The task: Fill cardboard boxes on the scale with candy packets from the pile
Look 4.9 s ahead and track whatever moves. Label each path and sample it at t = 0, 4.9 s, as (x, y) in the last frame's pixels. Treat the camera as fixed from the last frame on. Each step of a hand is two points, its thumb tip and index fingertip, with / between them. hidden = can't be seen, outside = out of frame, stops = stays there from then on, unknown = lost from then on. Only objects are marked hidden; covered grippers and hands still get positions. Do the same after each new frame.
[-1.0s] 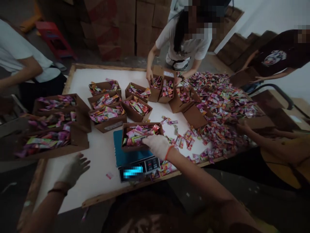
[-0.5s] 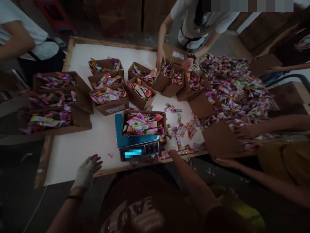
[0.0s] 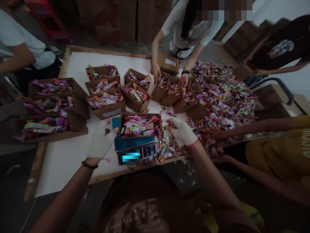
left hand: (117, 127)/(110, 120) (100, 150)/(99, 150)
right hand: (165, 127)/(162, 123) (181, 119)/(174, 111)

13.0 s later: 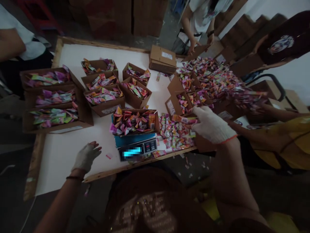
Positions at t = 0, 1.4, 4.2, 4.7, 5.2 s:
cardboard box of candy: (136, 124) (136, 124) hidden hidden (51, 127)
cardboard box of candy: (207, 141) (207, 141) (195, 134) (144, 121) (139, 122)
left hand: (95, 147)/(95, 146) (90, 118)/(90, 117) unknown
right hand: (187, 122)/(184, 117) (193, 124)/(190, 125) (200, 137)/(198, 135) (150, 131)/(147, 131) (153, 125)/(154, 106)

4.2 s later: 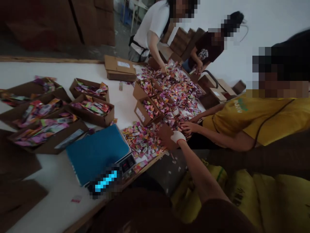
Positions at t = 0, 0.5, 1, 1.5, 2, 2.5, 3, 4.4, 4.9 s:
cardboard box of candy: (168, 137) (109, 144) (100, 149) (100, 149) (100, 149) (100, 149) (100, 149) hidden outside
cardboard box of candy: hidden (154, 147) (154, 147) (154, 147) (154, 147) (154, 147) (154, 147) (119, 141) (100, 154)
pink and yellow candy packets: hidden hidden hidden (69, 154) (138, 147) hidden hidden hidden hidden
pink candy packet: hidden hidden hidden hidden hidden (108, 144) (146, 138) hidden hidden
right hand: (173, 138)/(171, 136) (119, 153)/(117, 153) (114, 150)/(111, 128) (74, 163)/(69, 150) (142, 134)/(148, 134) (110, 148)/(106, 142) (141, 137)/(145, 135) (137, 128)/(131, 130) (122, 129)/(118, 117)

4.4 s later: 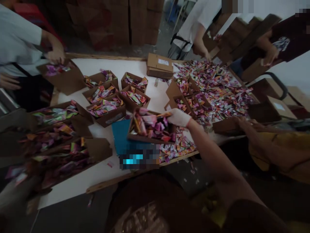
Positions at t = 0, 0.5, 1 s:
cardboard box of candy: (152, 127) (135, 134) (135, 134)
right hand: (168, 120)/(162, 121) (155, 118)/(153, 107) (170, 132)/(170, 130)

